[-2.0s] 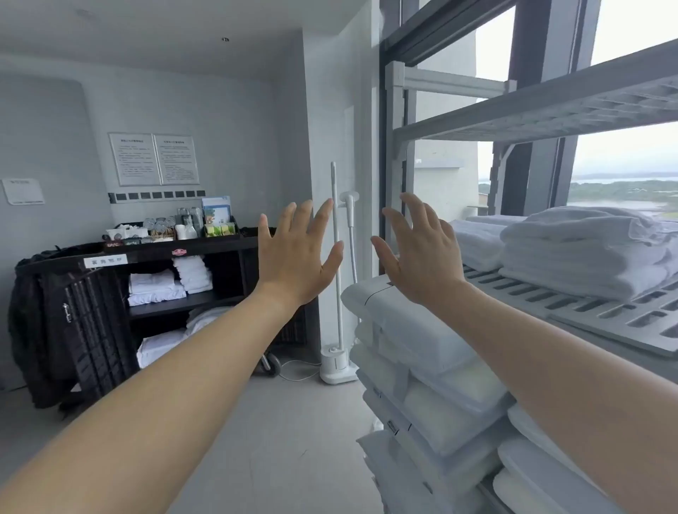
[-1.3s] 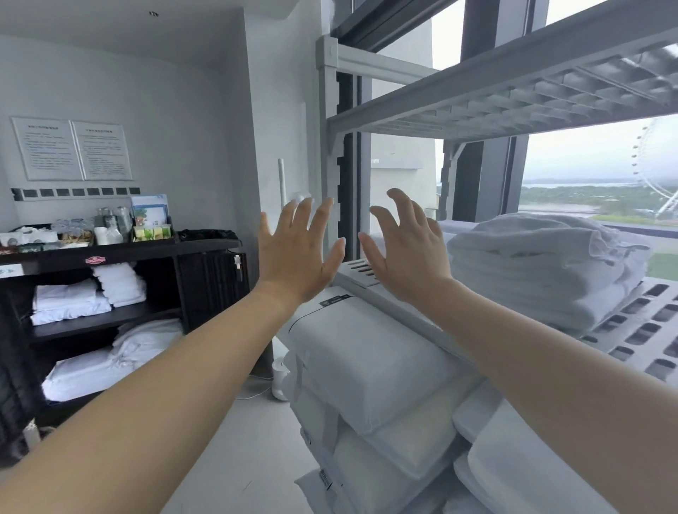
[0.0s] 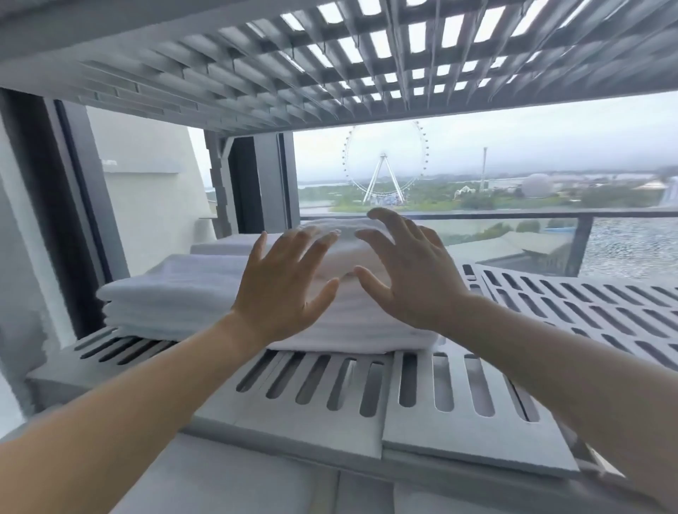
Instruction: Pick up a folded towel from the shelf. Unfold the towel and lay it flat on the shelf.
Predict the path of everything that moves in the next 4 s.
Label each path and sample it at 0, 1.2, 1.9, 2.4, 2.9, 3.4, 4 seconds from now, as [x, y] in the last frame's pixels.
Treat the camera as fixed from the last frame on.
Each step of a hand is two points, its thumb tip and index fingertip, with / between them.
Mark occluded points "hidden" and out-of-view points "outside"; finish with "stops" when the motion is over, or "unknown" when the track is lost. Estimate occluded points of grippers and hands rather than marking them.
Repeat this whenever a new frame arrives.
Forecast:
white towel: [346, 235] [348, 248] [354, 219] [541, 261] outside outside outside
left hand: [337, 275]/[331, 233] [320, 283]/[344, 243] [303, 257]/[329, 233] [531, 316]/[598, 286] outside outside outside
right hand: [356, 266]/[362, 236] [364, 280]/[362, 244] [400, 259]/[378, 232] [667, 324]/[653, 287] outside outside outside

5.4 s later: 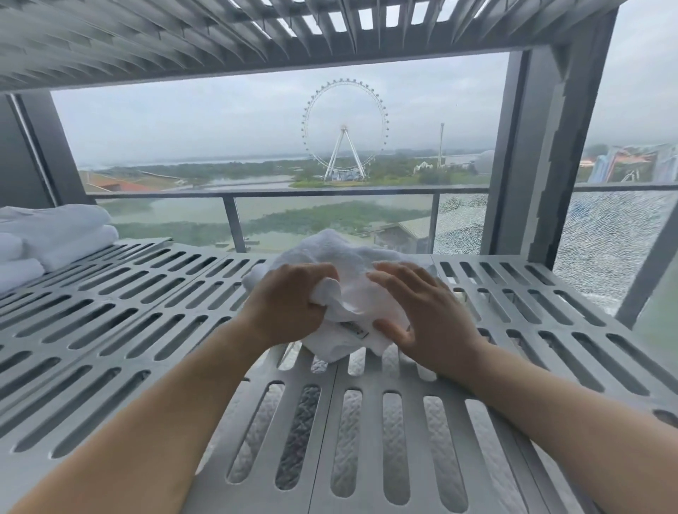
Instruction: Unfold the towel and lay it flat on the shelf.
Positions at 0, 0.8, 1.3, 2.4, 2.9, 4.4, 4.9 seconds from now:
white towel: [347, 288] [339, 282] [342, 283] [318, 276] [255, 266] [279, 292] [296, 305]
left hand: [316, 303]/[334, 293] [360, 320]/[373, 282] [322, 268]/[312, 262] [272, 251]/[271, 225] [127, 252]/[116, 229] [212, 297]/[241, 261] [270, 309]/[275, 286]
right hand: [374, 322]/[368, 275] [376, 306]/[367, 288] [375, 294]/[384, 256] [313, 291]/[321, 248] [202, 292]/[217, 242] [354, 316]/[324, 262] [306, 320]/[313, 252]

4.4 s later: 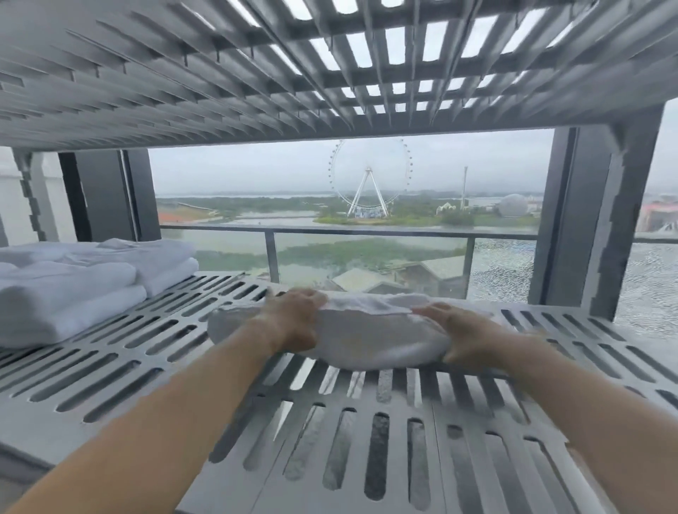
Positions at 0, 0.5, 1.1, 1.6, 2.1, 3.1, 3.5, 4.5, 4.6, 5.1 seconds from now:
white towel: [366, 331] [383, 344] [394, 361] [394, 364] [393, 369] [390, 390] [393, 399] [387, 406] [387, 406] [384, 398]
left hand: [308, 331]/[328, 300] [359, 346]/[360, 325] [380, 376]/[371, 337] [359, 348]/[356, 342] [381, 391]/[357, 369] [341, 375]/[344, 371] [360, 399]/[337, 392] [337, 387]/[326, 384] [331, 384]/[321, 391] [332, 391]/[337, 367]
right hand: [437, 358]/[406, 306] [397, 359]/[400, 296] [415, 364]/[410, 323] [436, 342]/[436, 340] [433, 385]/[425, 355] [465, 372]/[456, 363] [459, 386]/[459, 379] [462, 382]/[466, 376] [468, 370]/[476, 370] [490, 382]/[457, 360]

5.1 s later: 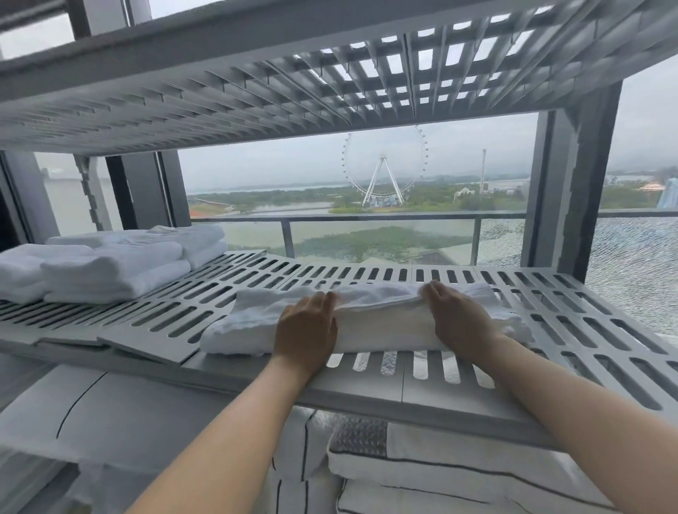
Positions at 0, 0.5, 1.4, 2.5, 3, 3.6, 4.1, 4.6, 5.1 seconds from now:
left hand: [332, 312]/[335, 297] [309, 285]/[326, 275] [352, 279]/[354, 273] [346, 273]/[338, 274] [340, 264]/[335, 267] [342, 267]/[340, 269] [400, 272]/[397, 270] [394, 268]/[388, 269] [388, 265]/[384, 265]
right hand: [446, 307]/[423, 294] [425, 270]/[414, 259] [380, 279]/[376, 266] [374, 270]/[376, 266] [374, 258]/[378, 257] [383, 264]/[389, 271] [407, 269]/[406, 265] stops

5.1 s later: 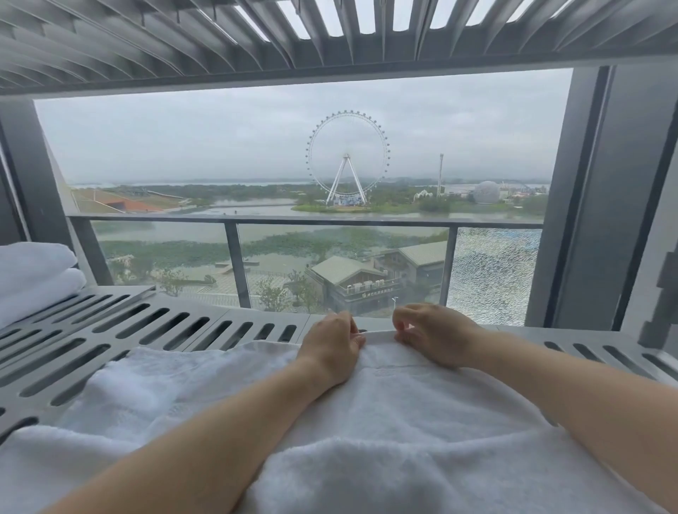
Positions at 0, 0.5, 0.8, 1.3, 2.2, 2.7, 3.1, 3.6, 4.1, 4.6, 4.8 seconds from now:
white towel: [339, 435] [339, 431] [338, 430] [328, 429] [285, 419] [299, 413] [289, 408] [311, 410] [303, 454] [321, 507] outside
left hand: [362, 329]/[354, 328] [360, 323]/[357, 323] [366, 323]/[356, 329] [301, 337]/[305, 327] [217, 320]/[202, 325] [228, 338]/[212, 337] [219, 315]/[208, 303] [222, 319]/[223, 306] [231, 429]/[198, 423] [133, 476]/[119, 420] outside
right hand: [393, 332]/[399, 330] [394, 324]/[402, 325] [402, 316]/[438, 331] [336, 337]/[344, 337] [273, 342]/[282, 344] [289, 327]/[293, 329] [285, 311]/[298, 313] [312, 304]/[330, 325] [339, 406]/[389, 419] outside/[444, 488] outside

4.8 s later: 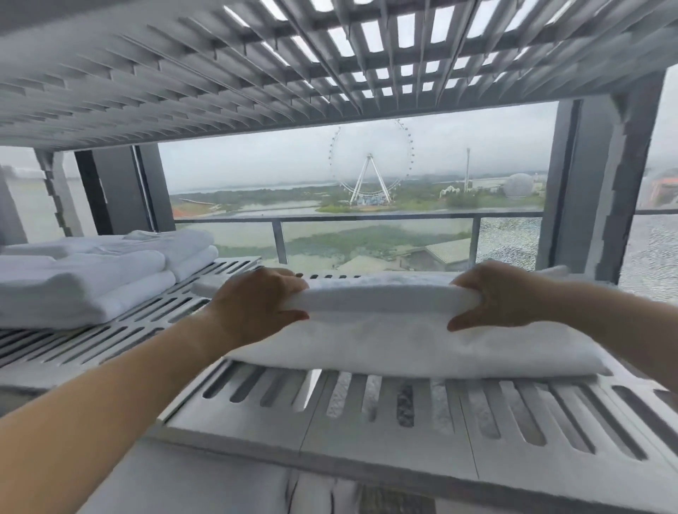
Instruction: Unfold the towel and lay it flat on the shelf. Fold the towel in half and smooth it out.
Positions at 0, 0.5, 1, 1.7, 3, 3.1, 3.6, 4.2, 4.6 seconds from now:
white towel: [392, 316] [372, 358] [396, 376] [398, 326] [360, 328] [357, 329] [378, 331] [398, 335] [436, 349]
left hand: [313, 307]/[307, 294] [253, 404]/[277, 382] [317, 374]/[331, 372] [377, 307]/[377, 288] [295, 399]/[318, 353] [288, 394]/[313, 353] [343, 389]/[356, 355] [453, 390]/[458, 379] [470, 408]/[471, 399]
right hand: [445, 327]/[470, 312] [481, 416]/[500, 415] [425, 349]/[430, 367] [401, 303]/[403, 288] [333, 397]/[318, 358] [344, 406]/[327, 361] [369, 381]/[359, 352] [515, 410]/[513, 389] [548, 400]/[550, 408]

